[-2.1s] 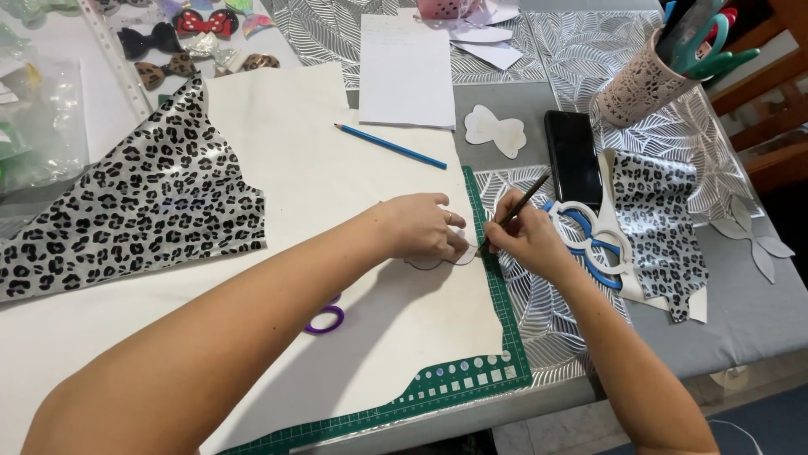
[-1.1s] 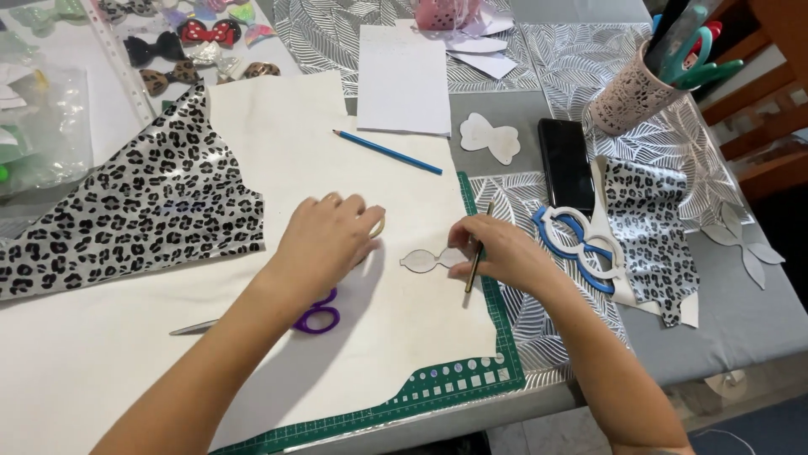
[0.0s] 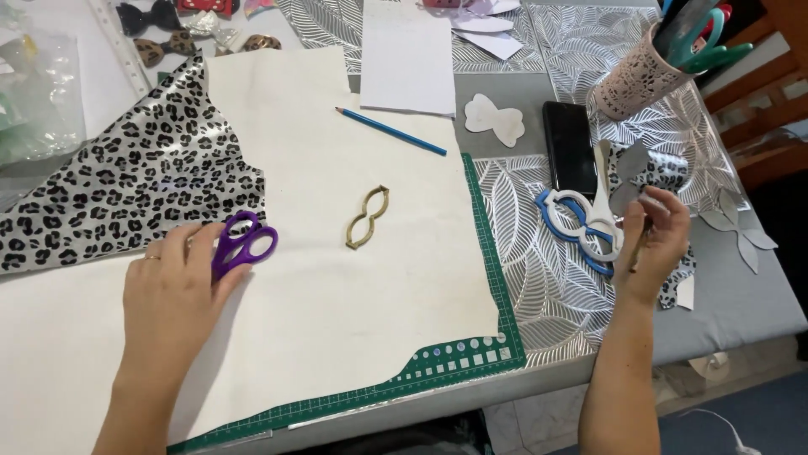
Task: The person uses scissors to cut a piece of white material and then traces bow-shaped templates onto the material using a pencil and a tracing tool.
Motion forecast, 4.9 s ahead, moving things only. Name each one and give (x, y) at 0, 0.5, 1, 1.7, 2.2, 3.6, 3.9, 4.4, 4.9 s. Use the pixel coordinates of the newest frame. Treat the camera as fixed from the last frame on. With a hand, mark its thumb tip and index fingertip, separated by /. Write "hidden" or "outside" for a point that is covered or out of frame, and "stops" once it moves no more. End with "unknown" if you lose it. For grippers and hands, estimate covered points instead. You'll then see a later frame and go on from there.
dark brown tracing pen: (640, 240) (614, 244) (596, 241) (460, 286) (464, 370) (461, 375) (461, 376) (461, 381) (495, 350)
gold bow-shaped template: (367, 217) (367, 217) (364, 219) (371, 289) (369, 357) stops
small grey bow cutout: (629, 179) (575, 201) (561, 208) stops
purple-handled scissors: (217, 265) (207, 281) stops
left hand: (247, 271)/(214, 231) (362, 232)/(331, 203) (371, 255)/(344, 220) (341, 303)/(328, 288) (342, 377)/(328, 364) (352, 386)/(337, 379) (347, 382)/(336, 373) (341, 376)/(332, 360) (363, 376)/(353, 348)
right hand: (637, 201)/(650, 194) (600, 205)/(603, 201) (582, 216)/(586, 209) (427, 291)/(416, 263) (425, 366)/(417, 341) (425, 365)/(416, 344) (424, 365)/(415, 343) (425, 368)/(415, 351) (447, 352)/(453, 311)

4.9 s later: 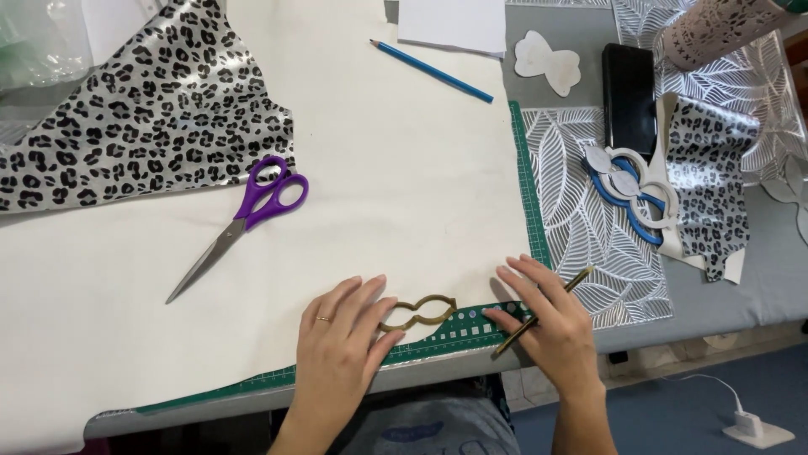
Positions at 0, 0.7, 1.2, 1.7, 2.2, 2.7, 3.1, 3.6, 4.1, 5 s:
dark brown tracing pen: (542, 312) (554, 299) (551, 308) (593, 338) (527, 105) (631, 149) (572, 186) (579, 192) (587, 193) (589, 197)
gold bow-shaped template: (417, 313) (420, 292) (420, 292) (420, 292) (438, 294) (482, 204) (510, 177) (516, 178) (519, 178) (523, 187)
blue pencil: (432, 71) (432, 71) (432, 71) (432, 71) (453, 90) (578, 105) (569, 99) stops
large white sheet with leopard-print side: (326, 178) (326, 178) (330, 184) (354, 204) (342, 180) stops
left hand: (402, 331)/(394, 303) (320, 357)/(314, 330) (256, 350)/(268, 323) (289, 394)/(293, 364) (408, 340)/(401, 289) (447, 242)/(451, 204) (480, 215)/(477, 179) (474, 208)/(476, 183) (468, 208)/(475, 186) (468, 221)/(464, 206)
right hand: (487, 312)/(500, 271) (529, 285)/(512, 269) (535, 283)/(504, 278) (543, 353)/(539, 300) (495, 107)/(501, 102) (578, 143)/(583, 126) (523, 207)/(522, 178) (528, 209)/(526, 186) (540, 206)/(537, 189) (542, 217)/(543, 200)

